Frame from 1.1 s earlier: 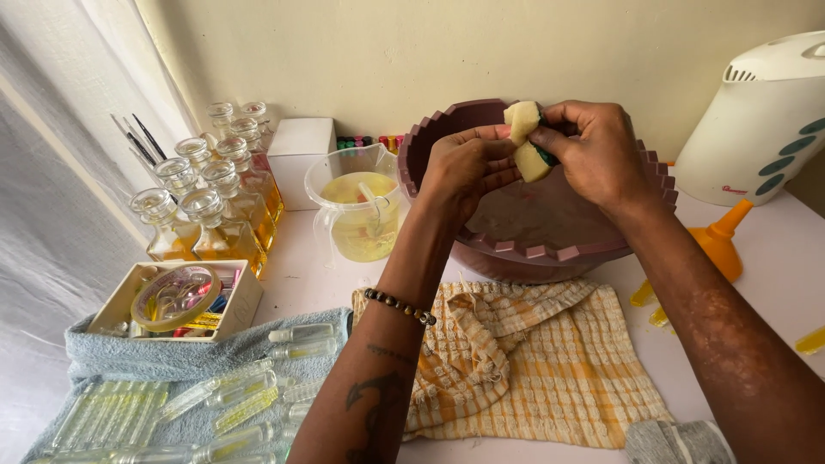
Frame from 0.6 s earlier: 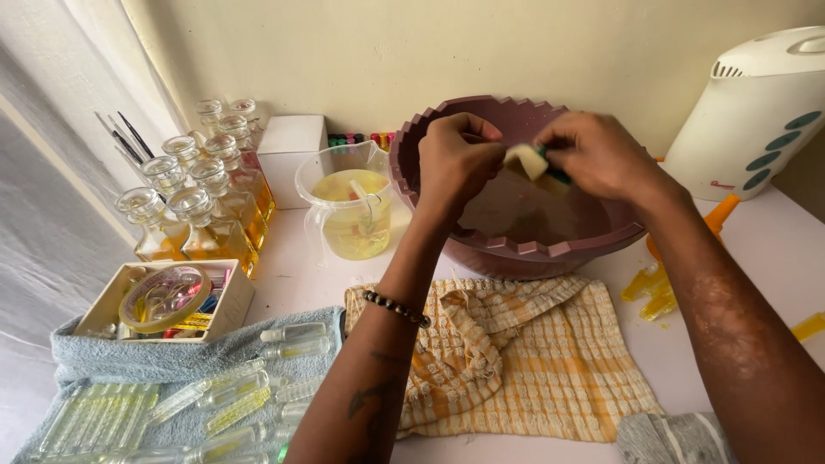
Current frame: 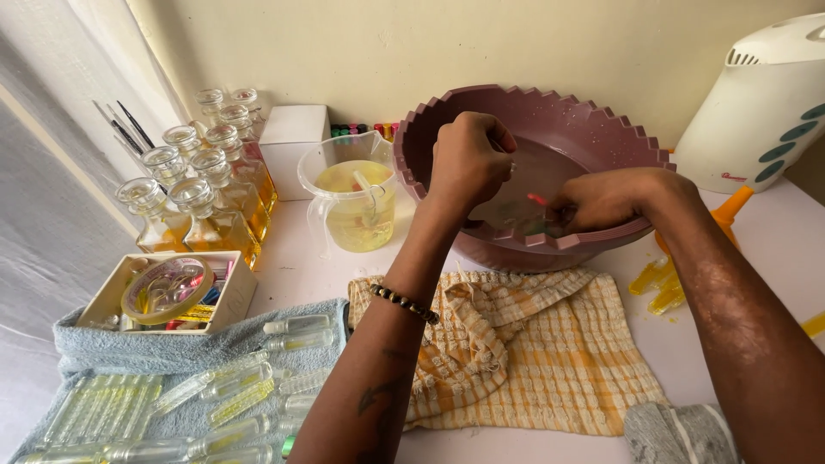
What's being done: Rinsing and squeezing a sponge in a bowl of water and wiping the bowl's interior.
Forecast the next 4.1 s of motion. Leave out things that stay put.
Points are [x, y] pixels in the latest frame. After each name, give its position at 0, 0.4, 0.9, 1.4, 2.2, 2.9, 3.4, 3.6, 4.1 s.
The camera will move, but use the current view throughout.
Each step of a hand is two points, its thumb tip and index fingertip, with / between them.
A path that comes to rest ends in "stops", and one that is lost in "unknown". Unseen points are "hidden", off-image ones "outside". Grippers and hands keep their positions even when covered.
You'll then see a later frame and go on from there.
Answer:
yellow sponge with green scouring side: [552, 222] [550, 188] [548, 139] [530, 140] [537, 140] [537, 133] [543, 133] [538, 131] [537, 167]
left hand: [496, 170]/[512, 153] [503, 165]/[515, 152] [506, 153]/[509, 131] [512, 129]/[501, 121] [514, 123]/[522, 136] [517, 124]/[524, 135] [531, 120]/[530, 131] [533, 121]/[525, 129] [510, 138]/[508, 125]
right hand: [561, 244]/[566, 243] [545, 253]/[555, 258] [544, 103]/[533, 119] [512, 138]/[521, 128] [516, 137]/[520, 118] [513, 125]/[521, 113] [521, 125]/[526, 114] [523, 122]/[519, 111] [539, 163]/[522, 161]

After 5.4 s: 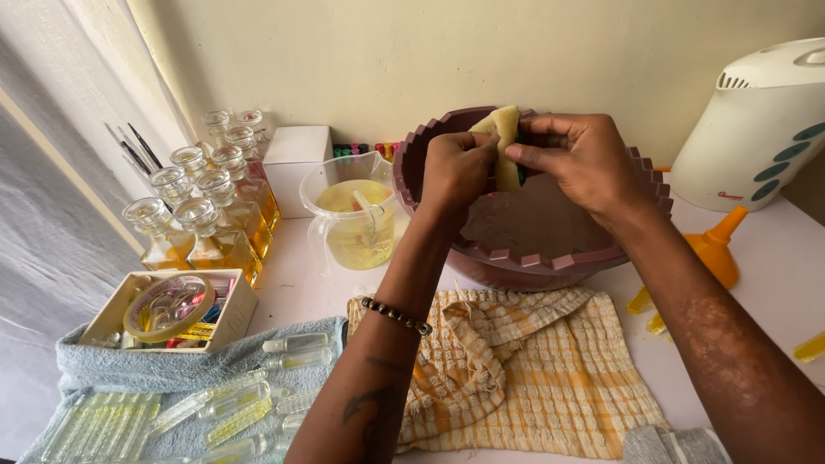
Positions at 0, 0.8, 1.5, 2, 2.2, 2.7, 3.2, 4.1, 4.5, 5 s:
yellow sponge with green scouring side: [504, 147] [517, 156] [513, 165] [511, 167] [514, 167] [518, 171] [520, 167] [523, 157] [545, 223] [545, 223]
left hand: [498, 141]/[507, 152] [507, 147]/[516, 155] [491, 154]/[499, 164] [487, 148]/[500, 162] [492, 143]/[499, 154] [504, 149]/[510, 157] [503, 146]/[509, 157] [512, 138]/[514, 155] [520, 163]/[518, 170] [502, 146]/[494, 155]
right hand: [502, 149]/[505, 130] [510, 149]/[513, 135] [518, 155]/[519, 150] [515, 159]/[515, 149] [513, 158]/[521, 152] [520, 152]/[524, 150] [519, 149]/[525, 152] [532, 137]/[530, 137] [513, 184]/[506, 147] [519, 230]/[514, 224]

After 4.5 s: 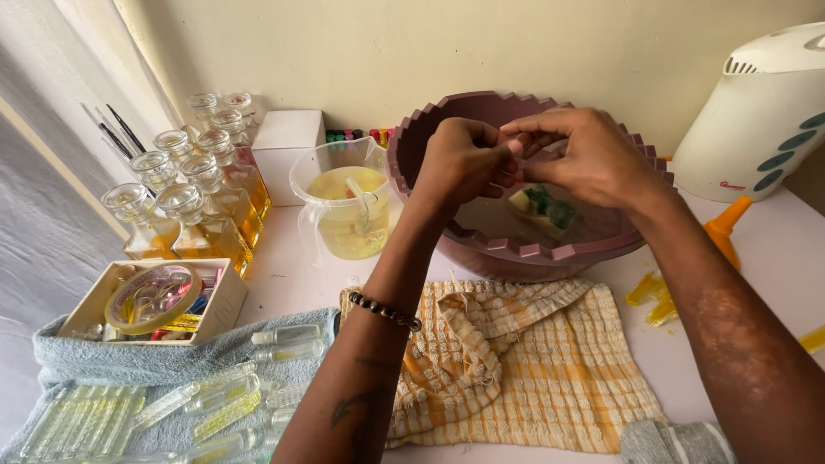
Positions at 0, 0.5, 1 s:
left hand: [519, 151]/[518, 158] [501, 133]/[492, 142] [499, 143]/[479, 128]
right hand: [512, 173]/[505, 134] [517, 221]/[512, 215] [511, 242]/[516, 241]

